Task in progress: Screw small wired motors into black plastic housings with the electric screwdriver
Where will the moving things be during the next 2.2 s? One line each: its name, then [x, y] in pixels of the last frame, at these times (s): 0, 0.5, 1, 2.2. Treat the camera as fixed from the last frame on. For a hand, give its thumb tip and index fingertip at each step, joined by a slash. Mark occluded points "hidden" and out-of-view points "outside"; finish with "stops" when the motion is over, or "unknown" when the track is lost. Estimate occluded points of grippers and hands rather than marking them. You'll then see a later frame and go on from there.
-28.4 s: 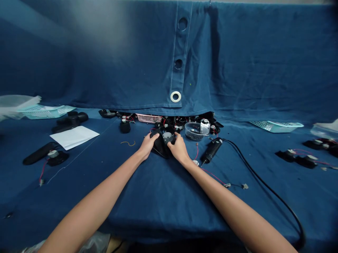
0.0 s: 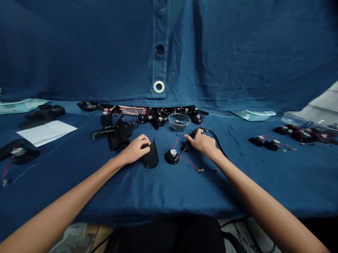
black plastic cover plate: [151, 155] [160, 141] hidden [150, 139]
small round motor with red wires: [172, 156] [173, 156] [169, 147] [160, 153]
black corded electric screwdriver: [190, 141] [189, 140] [196, 132] [196, 132]
left hand: [150, 147]/[150, 148] [180, 159]/[173, 150] [170, 150]/[167, 140] [115, 122]/[116, 117]
right hand: [186, 136]/[198, 133] [188, 132]/[199, 125] [181, 143]/[172, 136] [160, 153]/[161, 150]

